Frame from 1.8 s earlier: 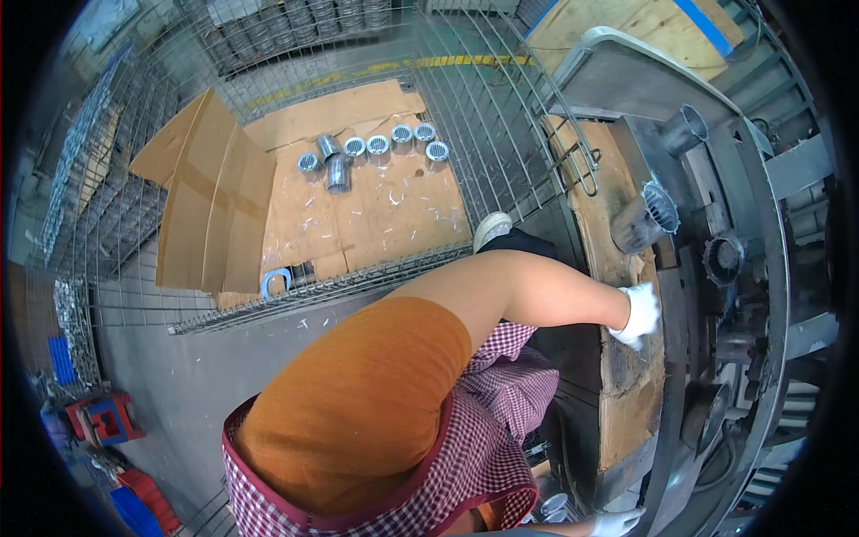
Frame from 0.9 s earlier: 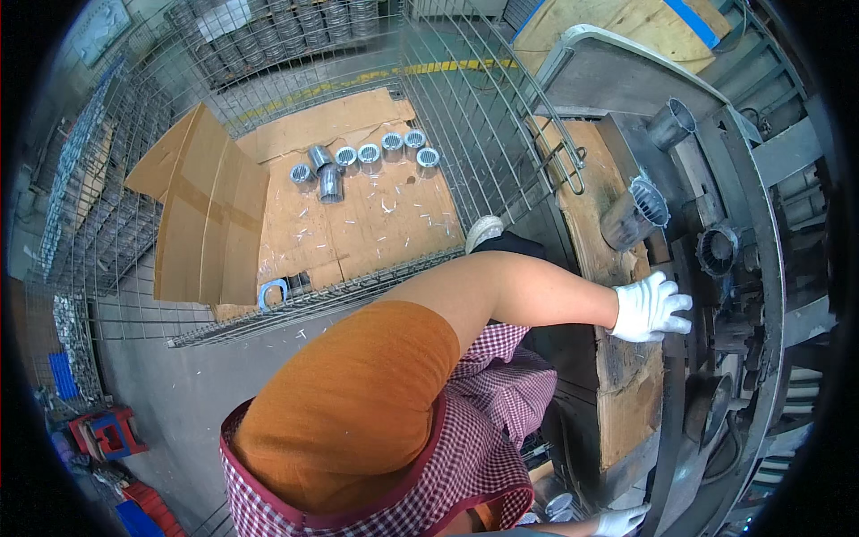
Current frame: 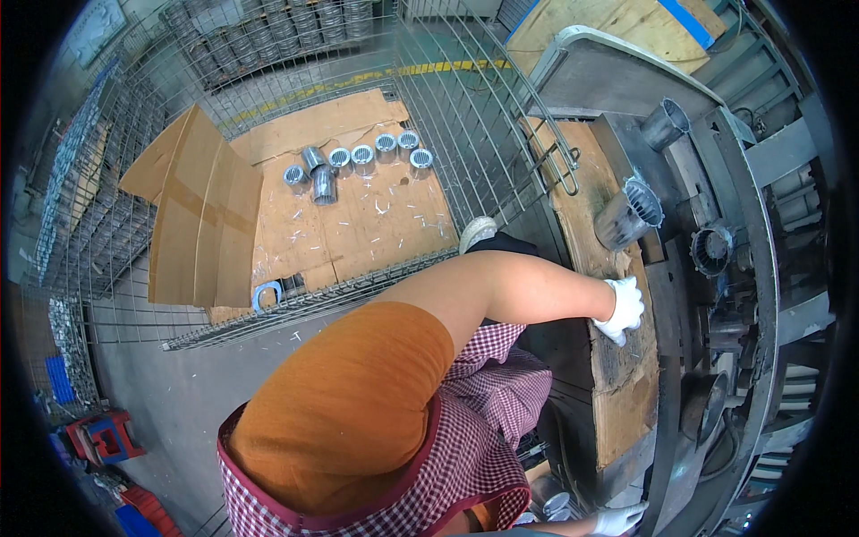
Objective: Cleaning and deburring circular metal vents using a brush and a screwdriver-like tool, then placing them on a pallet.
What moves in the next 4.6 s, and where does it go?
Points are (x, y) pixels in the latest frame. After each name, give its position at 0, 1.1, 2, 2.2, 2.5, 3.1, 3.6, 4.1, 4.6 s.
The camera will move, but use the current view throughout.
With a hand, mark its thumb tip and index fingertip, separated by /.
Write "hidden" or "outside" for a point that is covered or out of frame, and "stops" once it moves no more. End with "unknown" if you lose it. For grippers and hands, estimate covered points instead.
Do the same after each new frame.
left hand: (619, 344)/(627, 326) (660, 355)/(686, 348) (646, 352)/(670, 337) (646, 355)/(671, 340) (649, 347)/(678, 331) unknown
right hand: (645, 504)/(651, 504) (648, 503)/(644, 506) (634, 502)/(632, 503) (637, 505)/(627, 506) (637, 504)/(629, 504) (635, 503)/(623, 505) (637, 503)/(625, 504) (634, 503)/(620, 506) (640, 499)/(636, 505)

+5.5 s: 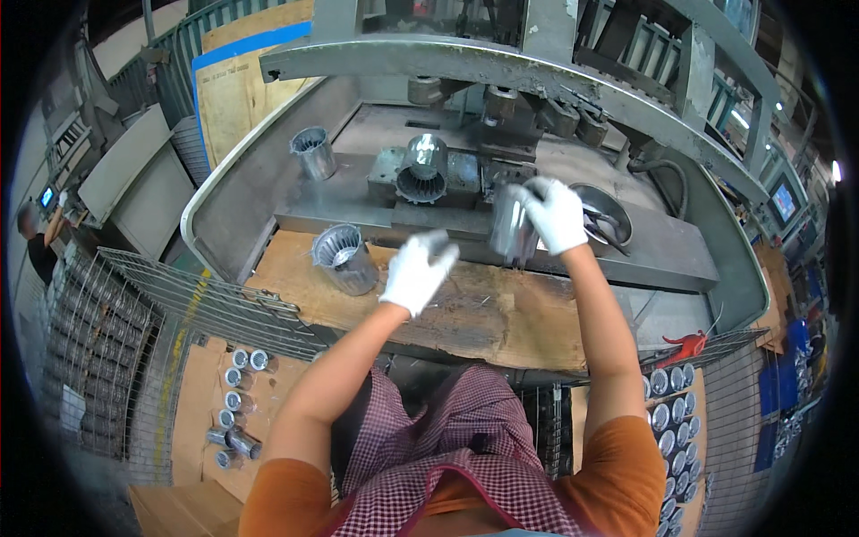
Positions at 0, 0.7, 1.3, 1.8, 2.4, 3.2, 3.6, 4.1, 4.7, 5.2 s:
ribbed cylindrical metal vent: (513, 223) (471, 291) (471, 291) (471, 291) (471, 291) (499, 282) (526, 306) (510, 304) (510, 305) (479, 289)
ribbed cylindrical metal vent: (424, 169) (443, 167) (480, 163) (483, 173) stops
ribbed cylindrical metal vent: (345, 259) (345, 259) (345, 259) (343, 252) (380, 166) stops
red air blow gun: (689, 345) (689, 345) (689, 345) (689, 345) (689, 345) (692, 336) (566, 350) (551, 351) (560, 351) (702, 338)
left hand: (453, 252)/(440, 238) (448, 184)/(433, 177) (400, 192)/(380, 194) (326, 227)/(335, 225) (402, 189)/(380, 176) (515, 313)/(509, 272) (534, 334)/(543, 310) (514, 329)/(510, 307) (508, 333)/(506, 300) (431, 231)/(423, 232)
right hand: (510, 193)/(525, 195) (487, 244)/(500, 241) (468, 200)/(487, 204) (545, 235)/(550, 231) (655, 315)/(655, 321) (677, 332)/(684, 324) (548, 357)/(556, 344) (534, 366)/(550, 363) (543, 359)/(554, 352) (692, 331)/(712, 336)

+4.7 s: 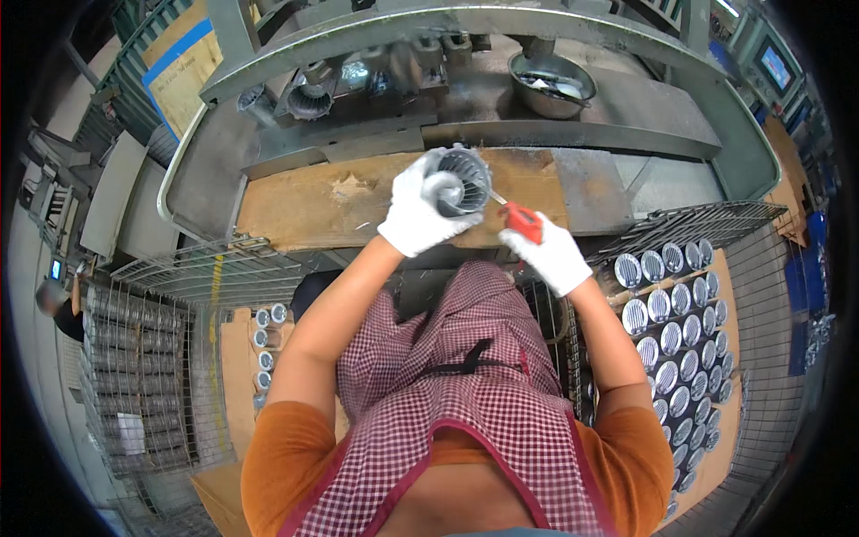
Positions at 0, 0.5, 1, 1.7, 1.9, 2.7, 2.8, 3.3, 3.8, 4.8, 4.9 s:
ribbed cylindrical metal vent: (459, 183) (424, 175) (424, 175) (424, 175) (424, 175) (424, 175) (424, 175) (417, 170) (428, 174) (702, 330) (715, 401)
red air blow gun: (523, 222) (703, 200) (693, 207) stops
dark-handled brush: (562, 93) (562, 93) (557, 89) (530, 91) (441, 86) (397, 33) (429, 15) (553, 77) (556, 94) stops
left hand: (467, 213)/(451, 178) (366, 135)/(367, 139) (378, 162)/(372, 162) (386, 155)/(381, 161) (384, 155)/(381, 161) (384, 153)/(383, 158) (385, 153)/(383, 155) (426, 193)/(406, 154) (427, 224)/(404, 185) (409, 162)/(403, 126) (419, 160)/(416, 129)
right hand: (508, 233)/(526, 227) (690, 193)/(716, 198) (564, 102)/(583, 95) (548, 111)/(556, 98) (469, 104)/(474, 89) (419, 43)/(434, 40) (460, 29)/(475, 31) (572, 82)/(584, 85) (580, 115)/(607, 100) (714, 346)/(711, 331) (716, 403)/(725, 415)

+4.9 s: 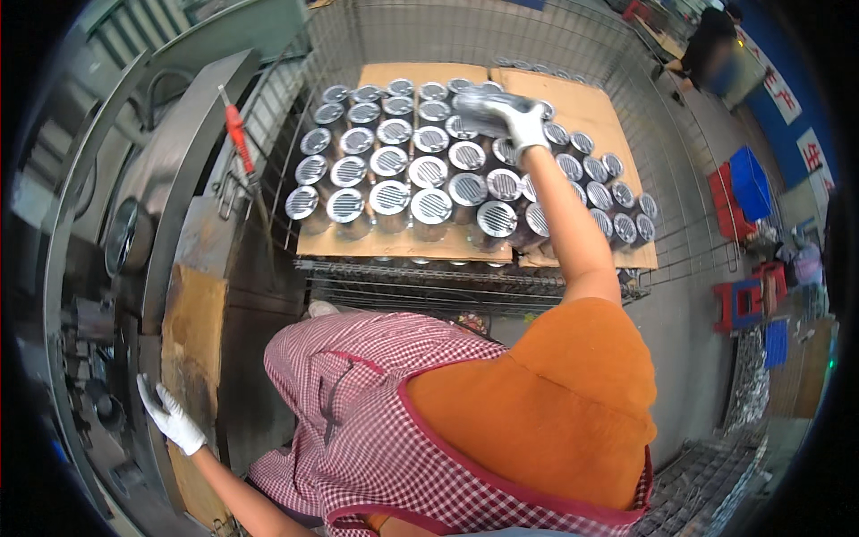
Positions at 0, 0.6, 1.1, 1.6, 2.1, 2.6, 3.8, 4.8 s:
ribbed cylindrical metal vent: (494, 111) (662, 175) hidden hidden hidden hidden hidden hidden
ribbed cylindrical metal vent: (127, 473) (127, 473) (127, 473) (127, 473) (127, 472) (137, 481) (177, 468) (177, 468)
left hand: (157, 383)/(138, 373) (168, 374)/(151, 363) (189, 347)/(170, 341) (190, 404)/(187, 404) (122, 456)/(122, 462) (135, 468)/(138, 474) (183, 361)/(177, 365) (201, 376)/(198, 383)
right hand: (492, 112)/(519, 98) (646, 165)/(676, 162) (524, 147)/(528, 135) (395, 103)/(391, 77) (233, 157)/(251, 160) (233, 156)/(249, 157) (213, 137)/(226, 122) (246, 148)/(244, 139)

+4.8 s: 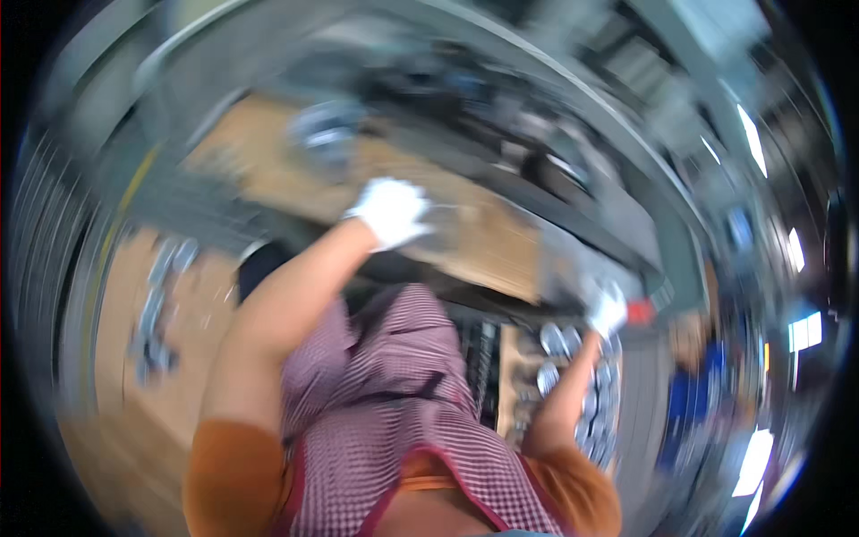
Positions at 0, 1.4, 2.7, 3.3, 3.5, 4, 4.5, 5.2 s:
left hand: (440, 230)/(424, 214) (423, 212)/(423, 194) (421, 215)/(426, 191) (417, 216)/(417, 198) (415, 223)/(418, 204) unknown
right hand: (606, 296)/(612, 291) (600, 274)/(592, 292) stops

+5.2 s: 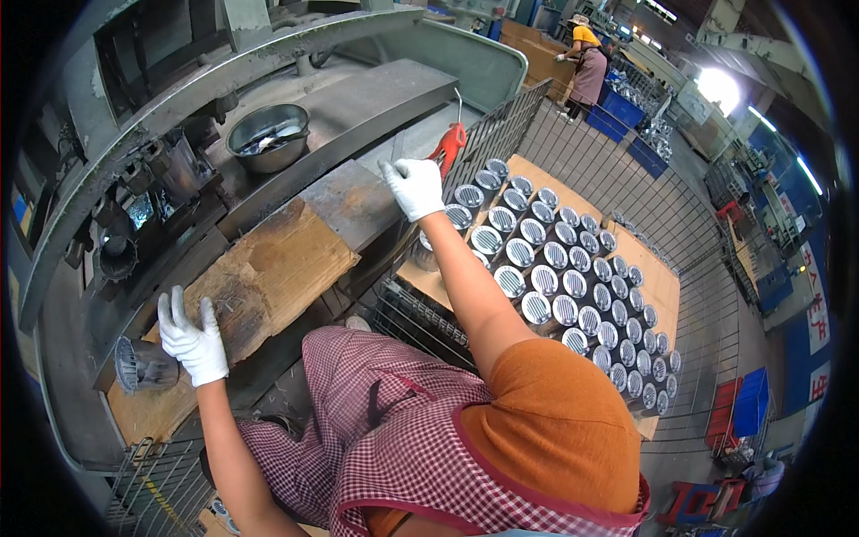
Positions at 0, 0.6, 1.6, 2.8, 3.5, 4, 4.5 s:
ribbed cylindrical metal vent: (181, 168) (181, 168) (187, 263) (214, 289) stops
ribbed cylindrical metal vent: (117, 251) (117, 251) (89, 275) (145, 193) (143, 207) stops
ribbed cylindrical metal vent: (145, 365) (145, 365) (145, 365) (145, 365) (86, 289) (95, 274) (92, 288)
left hand: (201, 300)/(175, 287) (245, 318)/(233, 307) (120, 248)/(107, 275) (125, 301)/(126, 333) (96, 287)/(93, 284) (130, 281)/(116, 286) (219, 296)/(180, 280)
right hand: (382, 164)/(400, 181) (391, 170)/(399, 159) (180, 263)/(179, 258) (167, 228)/(183, 213) (373, 151)/(382, 147) (400, 154)/(409, 158) (440, 141)/(459, 130)

